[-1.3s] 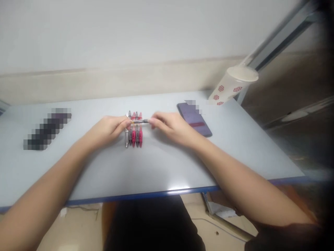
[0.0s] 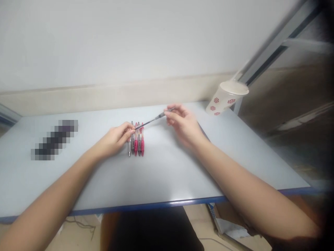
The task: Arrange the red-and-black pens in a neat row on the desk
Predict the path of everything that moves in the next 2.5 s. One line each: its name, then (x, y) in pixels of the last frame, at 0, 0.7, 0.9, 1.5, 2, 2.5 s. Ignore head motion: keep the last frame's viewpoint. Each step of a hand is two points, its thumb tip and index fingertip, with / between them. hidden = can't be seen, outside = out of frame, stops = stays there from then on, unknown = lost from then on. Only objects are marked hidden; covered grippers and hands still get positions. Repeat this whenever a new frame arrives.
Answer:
black retractable pen: (148, 122) (145, 128) (141, 130) (134, 133) (136, 136) (135, 136)
left hand: (133, 131)/(133, 134) (137, 131)/(135, 140) (139, 133)/(137, 137) (138, 136)/(137, 134) (139, 137)/(139, 138) (138, 136)/(138, 139)
right hand: (164, 113)/(168, 108) (158, 121)/(159, 116) (152, 127)/(155, 124) (149, 133)/(155, 138) (148, 134)/(157, 144) (146, 137)/(154, 143)

